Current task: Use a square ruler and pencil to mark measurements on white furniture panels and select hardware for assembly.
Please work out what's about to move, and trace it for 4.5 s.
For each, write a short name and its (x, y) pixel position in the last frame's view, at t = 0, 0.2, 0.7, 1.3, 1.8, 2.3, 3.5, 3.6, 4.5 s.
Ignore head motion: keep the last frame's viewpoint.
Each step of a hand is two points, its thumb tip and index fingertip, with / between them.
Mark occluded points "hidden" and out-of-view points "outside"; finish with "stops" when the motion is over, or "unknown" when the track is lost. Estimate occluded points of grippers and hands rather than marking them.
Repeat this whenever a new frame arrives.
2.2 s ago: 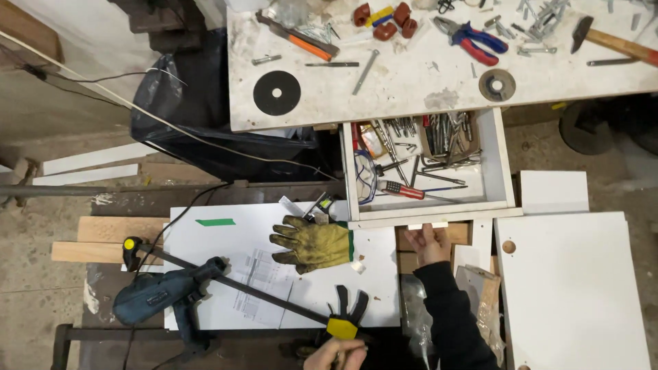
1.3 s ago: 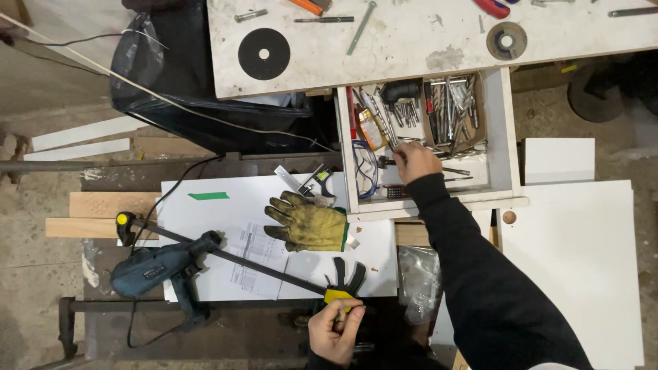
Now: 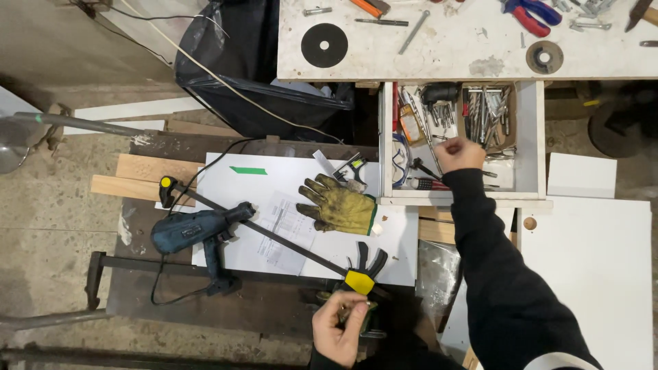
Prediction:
long steel drill bit: (477, 172) (470, 238) hidden hidden hidden hidden (390, 216) (353, 282) outside
drill bit with green tape: (350, 307) (360, 304) outside outside outside outside outside outside outside
left hand: (364, 302)/(363, 299) (374, 286)/(375, 281) outside outside outside outside outside outside/(311, 369) outside
right hand: (434, 154)/(440, 153) (466, 200)/(464, 204) outside outside outside outside (412, 189)/(411, 184) (376, 236)/(374, 230) outside

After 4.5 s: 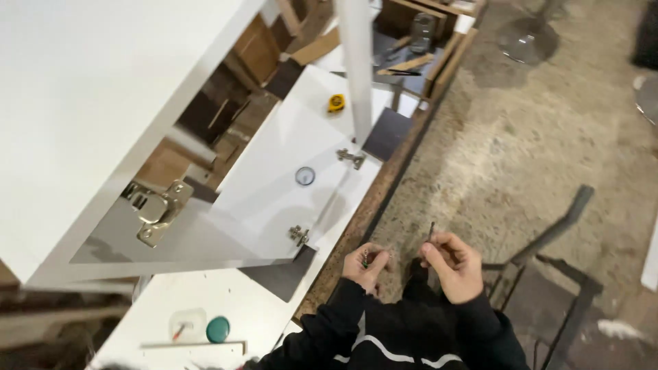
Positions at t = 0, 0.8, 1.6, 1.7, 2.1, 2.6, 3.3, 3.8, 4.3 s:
long steel drill bit: (430, 234) (312, 253) (210, 309) (208, 309) (201, 342) stops
drill bit with green tape: (367, 258) (280, 301) (201, 326) (199, 327) (169, 369) outside stops
left hand: (385, 252)/(387, 253) (290, 287)/(289, 295) (235, 303)/(232, 302) (236, 304)/(230, 303) (225, 345)/(215, 342) outside outside outside outside
right hand: (430, 246)/(428, 243) (326, 252)/(326, 253) (236, 298)/(241, 288) (236, 298)/(240, 288) (242, 314)/(242, 304) outside outside outside unknown

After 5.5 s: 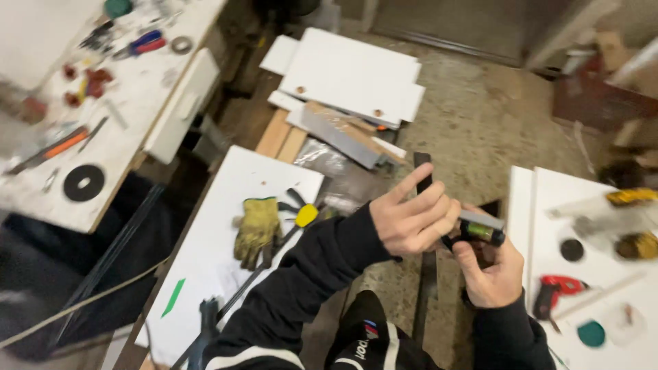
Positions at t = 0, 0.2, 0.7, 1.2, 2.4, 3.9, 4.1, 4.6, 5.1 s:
combination square: (452, 218) (528, 295) outside outside outside outside outside outside outside
left hand: (444, 227)/(448, 199) (550, 330)/(557, 293) outside outside outside outside outside outside outside
right hand: (454, 246)/(485, 220) (575, 336)/(553, 321) outside outside outside outside outside outside outside

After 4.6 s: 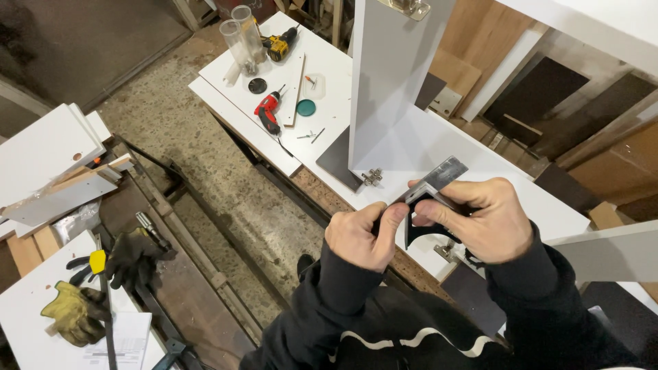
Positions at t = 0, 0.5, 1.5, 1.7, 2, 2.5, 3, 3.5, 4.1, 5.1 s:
combination square: (422, 195) (421, 189) (418, 193) (419, 194) (418, 196) (418, 196) (414, 190) (413, 190) (417, 193) (409, 265)
left hand: (404, 204)/(392, 227) (403, 198)/(390, 219) (398, 203)/(398, 222) (398, 205)/(398, 226) (398, 206)/(399, 224) (399, 206)/(399, 226) (395, 200)/(401, 224) (394, 199)/(399, 228) (398, 203)/(401, 228) (398, 269)/(396, 274)
right hand: (423, 210)/(414, 189) (423, 200)/(419, 201) (418, 210)/(416, 201) (418, 212)/(416, 203) (418, 212)/(413, 204) (419, 213)/(413, 208) (414, 214)/(418, 198) (415, 208)/(419, 203) (421, 214)/(420, 206) (408, 273)/(404, 271)

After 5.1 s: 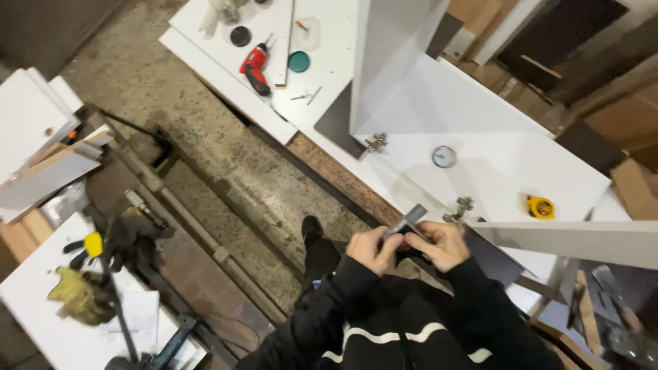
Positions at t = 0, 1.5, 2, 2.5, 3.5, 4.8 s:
combination square: (405, 228) (392, 219) (399, 205) (400, 208) (402, 211) (414, 195)
black pencil: hidden (602, 304) (495, 292) (448, 192) (424, 179) (454, 206)
left hand: (395, 236)/(393, 240) (389, 209)/(379, 220) (396, 192)/(387, 200) (396, 196)/(388, 204) (396, 196)/(385, 208) (443, 183)/(421, 176)
right hand: (405, 235)/(400, 232) (572, 323)/(589, 327) (497, 311)/(504, 305) (453, 195)/(456, 191) (427, 177)/(424, 175) (459, 206)/(445, 205)

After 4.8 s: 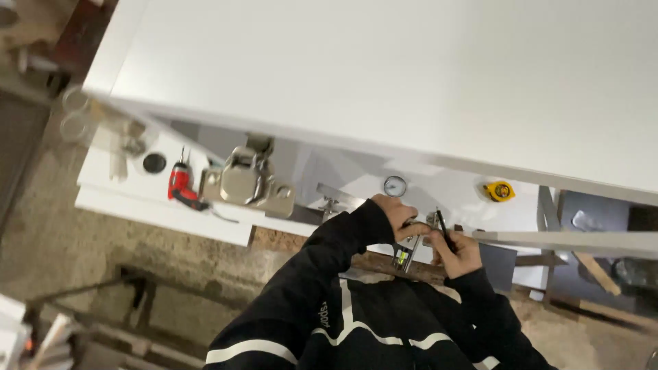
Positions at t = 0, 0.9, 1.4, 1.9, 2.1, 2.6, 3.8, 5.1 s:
combination square: (403, 245) (384, 176) (370, 111) (375, 103) (375, 102) (376, 101) (374, 98) (355, 164)
black pencil: (444, 230) (408, 231) (405, 252) (400, 246) (401, 206) (406, 134) (396, 118) (424, 187)
left hand: (423, 224)/(399, 220) (373, 197)/(381, 165) (363, 127)/(367, 104) (374, 114)/(374, 94) (376, 111)/(374, 91) (379, 115)/(377, 92) (377, 113)/(376, 91) (354, 177)/(355, 159)
right hand: (448, 230)/(436, 232) (400, 235)/(393, 232) (401, 253)/(395, 247) (409, 258)/(394, 252) (409, 213)/(397, 206) (404, 132)/(404, 131) (386, 118)/(385, 117) (420, 190)/(426, 202)

